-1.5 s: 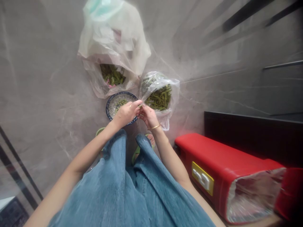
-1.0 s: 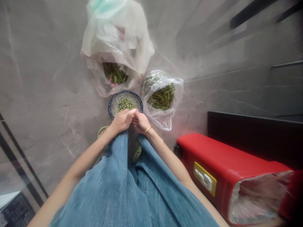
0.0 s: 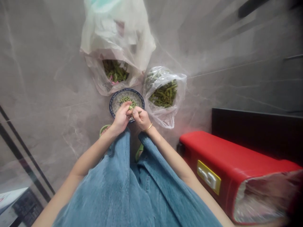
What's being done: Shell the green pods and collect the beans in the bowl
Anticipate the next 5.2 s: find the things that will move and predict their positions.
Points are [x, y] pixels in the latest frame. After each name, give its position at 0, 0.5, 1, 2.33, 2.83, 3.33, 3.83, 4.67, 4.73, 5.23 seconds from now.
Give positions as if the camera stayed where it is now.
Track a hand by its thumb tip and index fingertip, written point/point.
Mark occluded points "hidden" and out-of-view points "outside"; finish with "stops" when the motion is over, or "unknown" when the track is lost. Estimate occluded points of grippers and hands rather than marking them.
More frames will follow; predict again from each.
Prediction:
green bean pod: [132, 108] [132, 109] [134, 109] [132, 113] [133, 113] [139, 107] [138, 106] [133, 110] [133, 109] [137, 105]
left hand: [129, 104]/[130, 103] [132, 103]/[134, 99] [132, 108]/[134, 100] [129, 109]/[129, 101] [121, 92]/[118, 86] [138, 109]/[140, 101] [137, 108]/[140, 102] [118, 80]/[114, 73] [118, 74]/[113, 65] [134, 97]/[134, 86]
right hand: [131, 112]/[134, 118] [134, 108]/[133, 113] [135, 105]/[137, 113] [131, 107]/[131, 115] [135, 106]/[133, 111] [139, 104]/[140, 103] [138, 101]/[140, 112] [134, 105]/[133, 112] [134, 105]/[133, 111] [139, 100]/[138, 108]

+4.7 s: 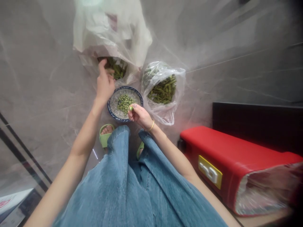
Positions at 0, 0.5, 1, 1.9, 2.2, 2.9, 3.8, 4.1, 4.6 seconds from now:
green bean pod: [131, 108] [135, 103] [136, 105] [133, 103] [133, 103] hidden hidden hidden hidden
green bean pod: hidden hidden hidden hidden hidden hidden [145, 105] [142, 102] [139, 104]
left hand: [113, 72]/[108, 63] [131, 95]/[130, 84] [135, 108]/[138, 97] [132, 103]/[128, 95] [132, 103]/[131, 97] [127, 96]/[127, 92] [142, 103]/[145, 93] [141, 107]/[143, 96] [136, 104]/[138, 98]
right hand: [131, 103]/[131, 110] [136, 98]/[136, 106] [136, 101]/[136, 110] [131, 103]/[131, 108] [131, 104]/[132, 106] [129, 109]/[130, 108] [147, 106]/[148, 106] [145, 98]/[142, 106] [143, 101]/[139, 109]

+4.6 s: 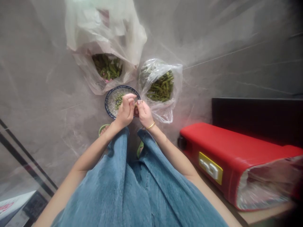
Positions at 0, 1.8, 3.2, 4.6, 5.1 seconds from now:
left hand: [133, 103]/[135, 97] [127, 100]/[127, 94] [136, 105]/[136, 95] unknown
right hand: [139, 100]/[137, 108] [132, 103]/[132, 109] [136, 100]/[135, 98] [132, 99]/[133, 102] [137, 96]/[137, 96]

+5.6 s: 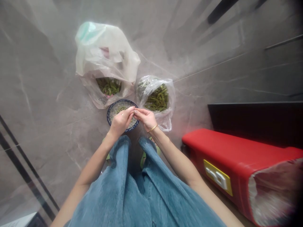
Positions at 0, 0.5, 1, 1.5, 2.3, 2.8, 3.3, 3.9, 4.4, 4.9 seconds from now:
green bean pod: hidden hidden hidden hidden [138, 115] [134, 115] [135, 114] [135, 114] [132, 114] [132, 117]
left hand: [133, 115]/[134, 108] [128, 113]/[127, 107] [120, 104]/[121, 103] [115, 102]/[120, 95] [137, 117]/[140, 109] [131, 116]/[133, 112] [137, 118]/[138, 113] [127, 106]/[125, 97] [131, 115]/[132, 108] [130, 111]/[134, 107]
right hand: [133, 111]/[134, 109] [131, 114]/[132, 109] [129, 117]/[130, 112] [153, 107]/[152, 105] [138, 108]/[142, 120] [135, 113]/[136, 123] [136, 105]/[136, 115] [133, 106]/[138, 121] [132, 109]/[136, 124] [132, 112]/[137, 125]

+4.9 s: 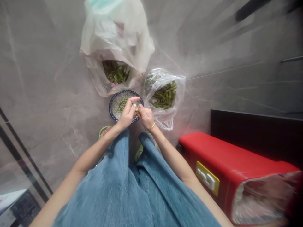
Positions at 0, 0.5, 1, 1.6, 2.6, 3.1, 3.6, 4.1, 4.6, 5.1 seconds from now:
left hand: [136, 103]/[140, 99] [135, 107]/[136, 100] [132, 110]/[130, 101] [133, 108]/[135, 100] [138, 110]/[141, 104] [137, 106]/[138, 103] [137, 107]/[137, 104] [128, 87]/[124, 72] [138, 106]/[141, 99] [133, 105]/[136, 99]
right hand: [139, 104]/[141, 119] [140, 98]/[140, 109] [157, 94]/[155, 94] [158, 102]/[157, 100] [139, 104]/[141, 114] [140, 106]/[138, 115] [136, 103]/[138, 112] [143, 99]/[143, 114] [141, 101]/[143, 115] [132, 110]/[134, 115]

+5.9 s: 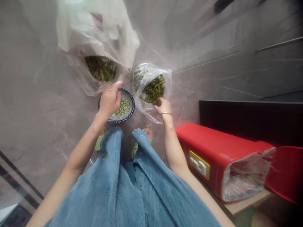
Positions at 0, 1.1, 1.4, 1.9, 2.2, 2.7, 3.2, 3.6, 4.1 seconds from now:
green bean pod: hidden hidden hidden [149, 95] [147, 97] [142, 102] [126, 108] [125, 111] [126, 108]
left hand: [122, 92]/[122, 83] [141, 102]/[145, 93] [140, 105]/[145, 98] [135, 101]/[139, 94] [138, 105]/[146, 96] [138, 105]/[140, 100] [124, 111]/[126, 102] [124, 114]/[125, 106] [122, 105]/[125, 103]

